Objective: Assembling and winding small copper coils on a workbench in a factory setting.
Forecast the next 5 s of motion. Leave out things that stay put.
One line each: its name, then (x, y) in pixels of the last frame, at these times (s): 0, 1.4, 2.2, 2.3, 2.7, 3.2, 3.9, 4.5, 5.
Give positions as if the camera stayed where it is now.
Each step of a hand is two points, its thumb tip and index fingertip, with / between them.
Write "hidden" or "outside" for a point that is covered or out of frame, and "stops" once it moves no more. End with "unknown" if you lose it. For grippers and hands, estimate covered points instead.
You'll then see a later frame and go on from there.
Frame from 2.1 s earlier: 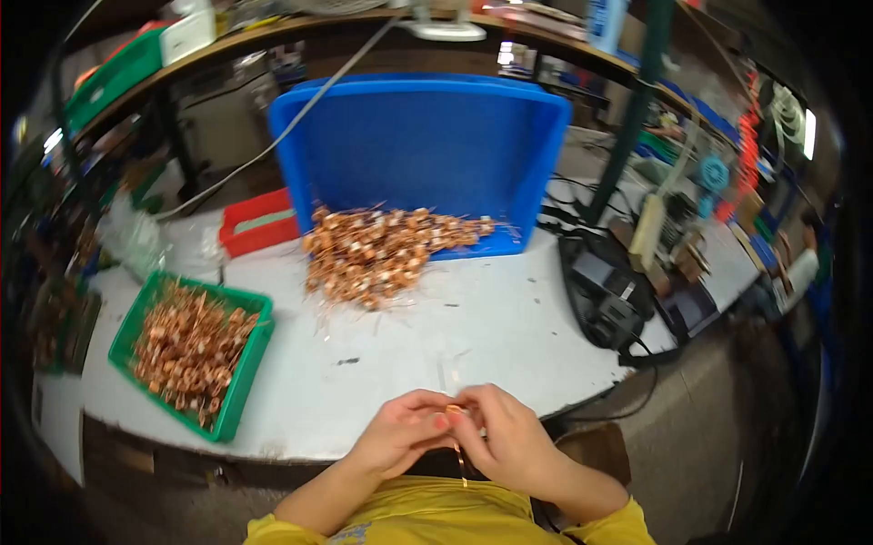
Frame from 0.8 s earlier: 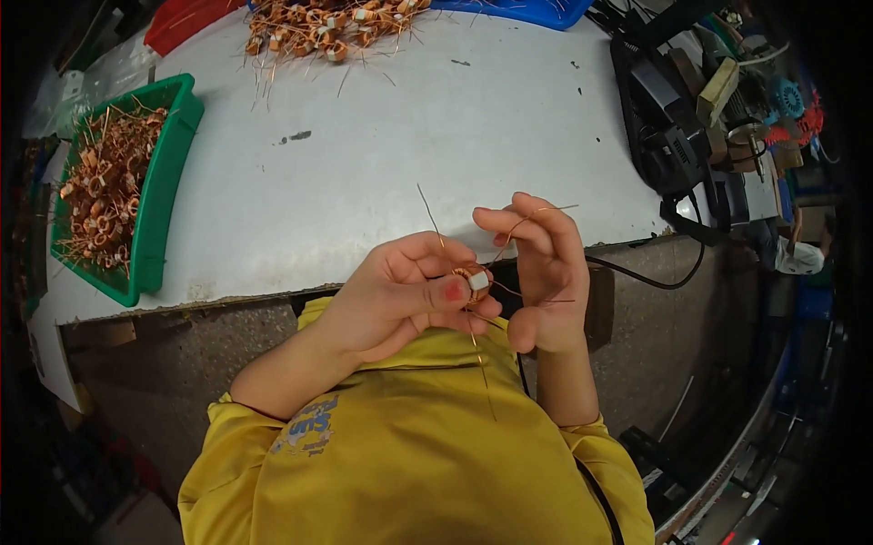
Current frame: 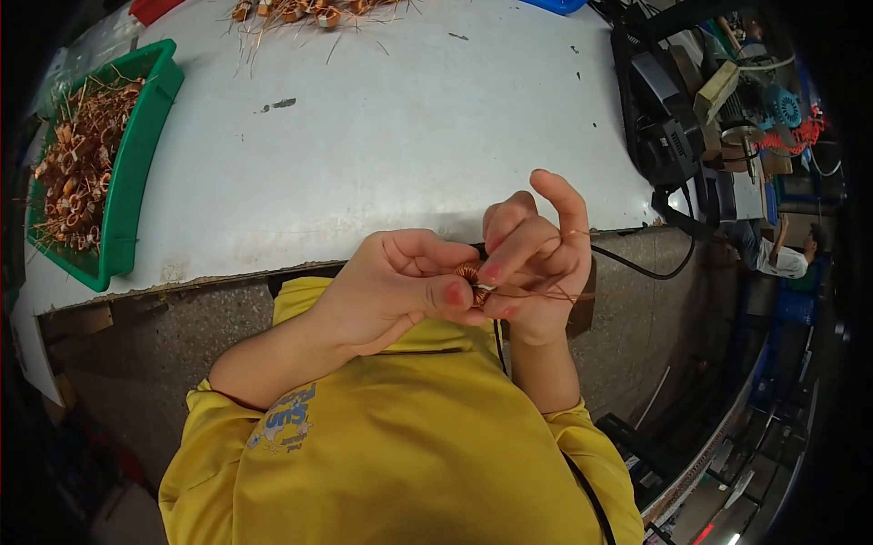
copper coil with white band: (472, 285) (374, 337) (310, 297) (266, 279) hidden hidden (348, 265) (368, 268) (370, 270)
copper coil with white band: hidden hidden hidden hidden hidden (358, 181) (410, 276) (439, 275) (441, 271)
left hand: (457, 298)/(472, 255) (364, 361)/(363, 312) (359, 281)/(369, 301) (291, 219)/(318, 232) (244, 104)/(296, 100) (343, 199)/(352, 163) (391, 269)/(402, 247) (425, 277)/(441, 251) (420, 277)/(434, 247)
right hand: (476, 331)/(530, 176) (721, 239)/(686, 239) outside outside (340, 67)/(383, 8) (382, 213)/(398, 181) (412, 318)/(432, 181) (450, 327)/(493, 186) (445, 371)/(451, 179)

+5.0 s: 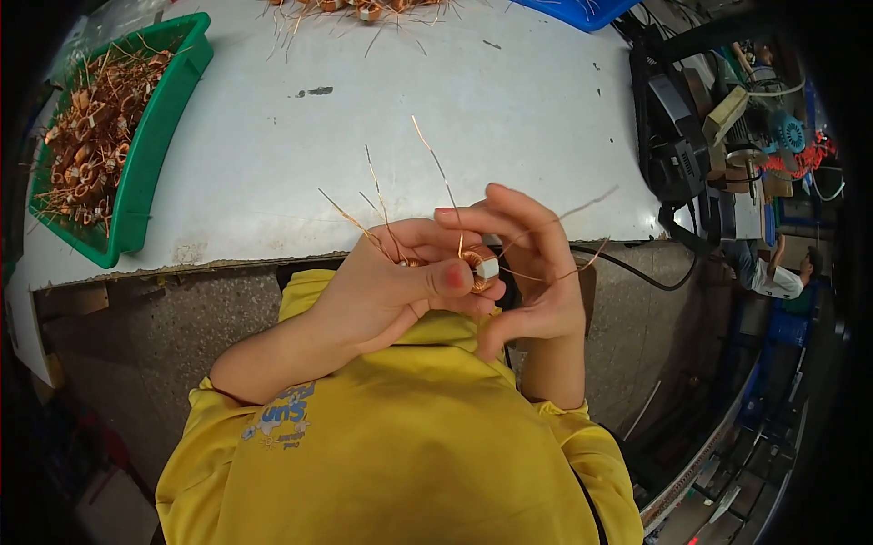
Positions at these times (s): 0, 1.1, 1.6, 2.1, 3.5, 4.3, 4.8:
copper coil with white band: (409, 263) (453, 265) (480, 287) hidden hidden hidden hidden
copper coil with white band: (479, 268) hidden (550, 296) (430, 273) hidden hidden hidden
left hand: (459, 273)/(472, 245) (512, 288)/(505, 269) (535, 315)/(527, 296) (427, 307)/(444, 241) (396, 157)/(415, 179) (385, 144)/(407, 168) (378, 139)/(401, 178)
right hand: (473, 365)/(494, 182) (543, 235)/(461, 210) (602, 261)/(568, 267) (668, 242)/(668, 243) outside outside outside

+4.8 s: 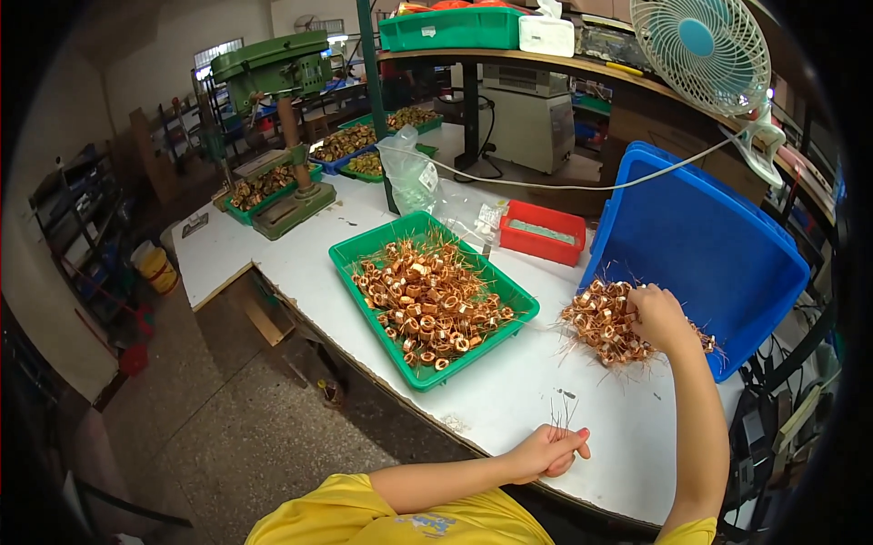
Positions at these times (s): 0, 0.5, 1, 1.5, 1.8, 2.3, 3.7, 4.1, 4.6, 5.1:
copper coil with white band: hidden hidden hidden hidden (513, 457) hidden hidden hidden (551, 525) (536, 541)
copper coil with white band: hidden hidden hidden hidden hidden (559, 493) hidden (571, 510) (563, 530) outside
copper coil with white band: hidden (577, 406) (577, 406) (574, 405) (582, 432) (593, 480) (604, 509) (609, 505) (594, 527) (598, 507)
copper coil with white band: hidden hidden (670, 383) (662, 425) stops
copper coil with white band: hidden hidden (671, 369) (666, 407) stops
left hand: (584, 435)/(583, 459) (584, 442)/(580, 466) (590, 441)/(589, 464) (544, 459)/(546, 479) (526, 431)/(533, 430) (569, 477)/(574, 470) (582, 524)/(590, 511) (588, 526)/(594, 511) outside/(580, 533) outside
right hand: (645, 323)/(639, 316) (692, 321)/(694, 316) (672, 392)/(675, 376) (571, 415)/(582, 401) (564, 443)/(577, 432) (585, 510)/(615, 475) outside/(612, 479) (588, 541)/(626, 484) (593, 523)/(581, 515) outside

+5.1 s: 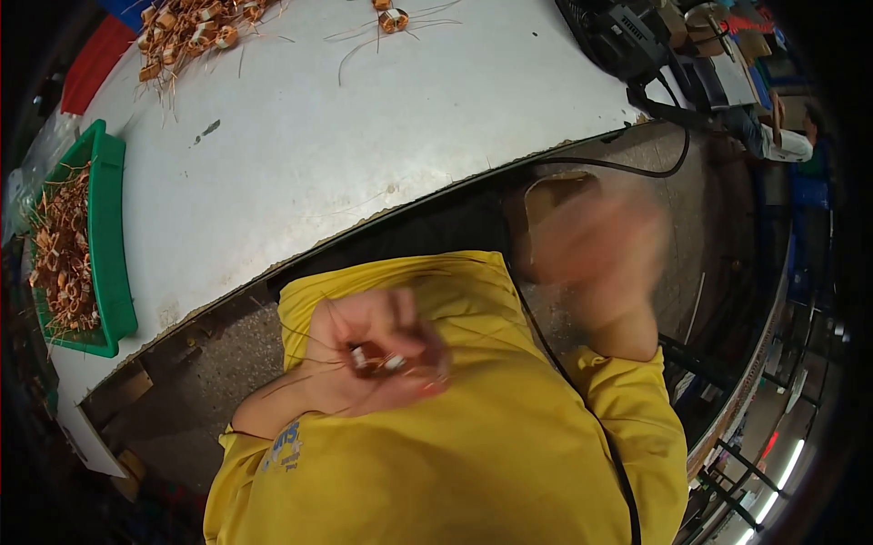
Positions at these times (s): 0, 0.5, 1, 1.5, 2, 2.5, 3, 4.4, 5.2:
copper coil with white band: (363, 358) (306, 298) (254, 232) (256, 233) hidden hidden hidden hidden hidden
copper coil with white band: (393, 362) (345, 319) (274, 224) (276, 222) (326, 284) (340, 294) (363, 312) hidden hidden
copper coil with white band: (370, 268) (330, 233) (293, 200) (292, 193) hidden hidden hidden hidden hidden
copper coil with white band: (393, 20) (393, 20) (409, 31) outside (359, 219) (375, 242) (408, 266) (435, 286) (371, 321)
left hand: (406, 400)/(373, 366) (392, 328)/(389, 325) (273, 163)/(295, 183) (250, 153)/(284, 151) (330, 228)/(349, 201) (354, 248)/(371, 204) (387, 274)/(401, 240) (435, 304)/(427, 269) (374, 338)/(359, 304)
right hand: (631, 209)/(632, 231) (487, 52)/(479, 63) outside outside (402, 244)/(391, 206) (394, 295)/(377, 172) (437, 320)/(454, 144) (424, 346)/(368, 211) (745, 180)/(738, 186)

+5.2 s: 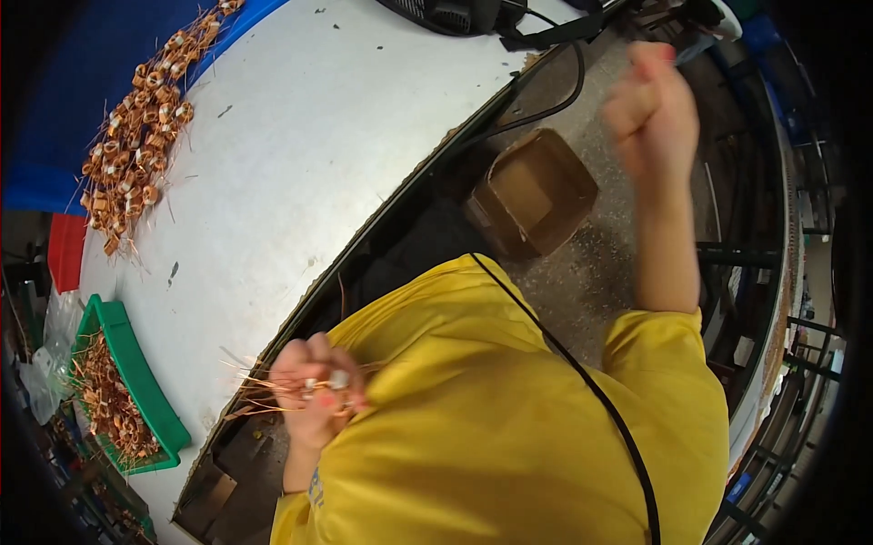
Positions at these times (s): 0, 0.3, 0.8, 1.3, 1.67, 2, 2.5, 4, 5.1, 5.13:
copper coil with white band: (337, 381) (319, 363) (260, 281) (239, 291) (290, 302) (250, 303) hidden hidden hidden hidden
left hand: (334, 398)/(313, 375) (314, 372)/(307, 338) (251, 281)/(266, 258) (232, 301)/(231, 264) (251, 315)/(242, 273) (249, 310)/(241, 293) (91, 397)/(89, 382) (112, 242)/(103, 233) (294, 379)/(276, 339) (297, 378)/(281, 340)
right hand: (649, 53)/(642, 65) (513, 194)/(506, 188) (441, 202)/(432, 235) (434, 204)/(429, 232) (428, 215)/(419, 238) (459, 188)/(458, 221) (424, 173)/(429, 203) (421, 215)/(429, 243) (330, 388)/(254, 298) (331, 389)/(254, 299)

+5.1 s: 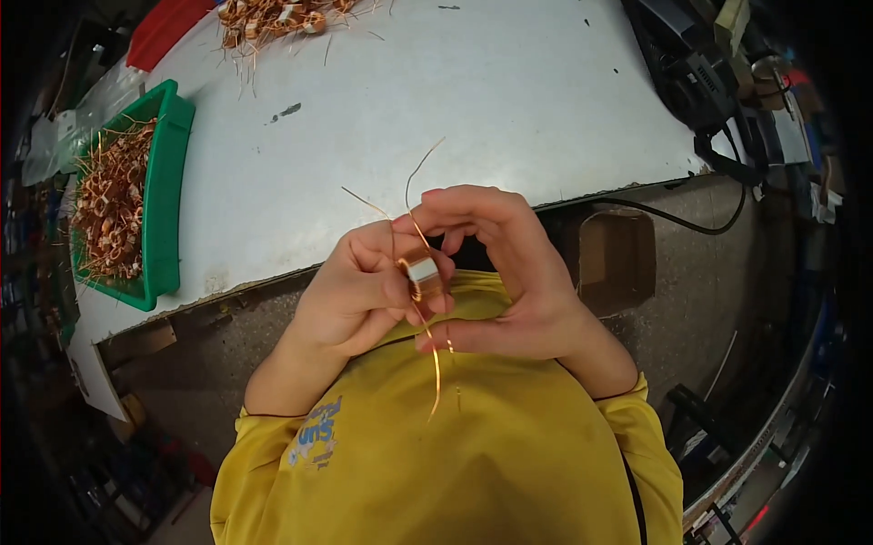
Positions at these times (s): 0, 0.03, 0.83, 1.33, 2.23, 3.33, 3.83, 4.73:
copper coil with white band: (421, 275) (427, 279) (472, 283) (490, 293) (523, 362) hidden hidden hidden
copper coil with white band: hidden hidden hidden hidden hidden hidden outside (380, 219)
left hand: (405, 301)/(420, 251) (408, 302)/(425, 255) (461, 300)/(466, 270) (479, 314)/(484, 276) (521, 374)/(511, 351) (468, 308)/(471, 312) (388, 227)/(417, 285) (363, 231)/(361, 201)
right hand: (437, 332)/(444, 197) (437, 332)/(444, 197) (483, 342)/(524, 185) (480, 359)/(502, 183) (542, 342)/(504, 334) outside outside (468, 213)/(449, 170)

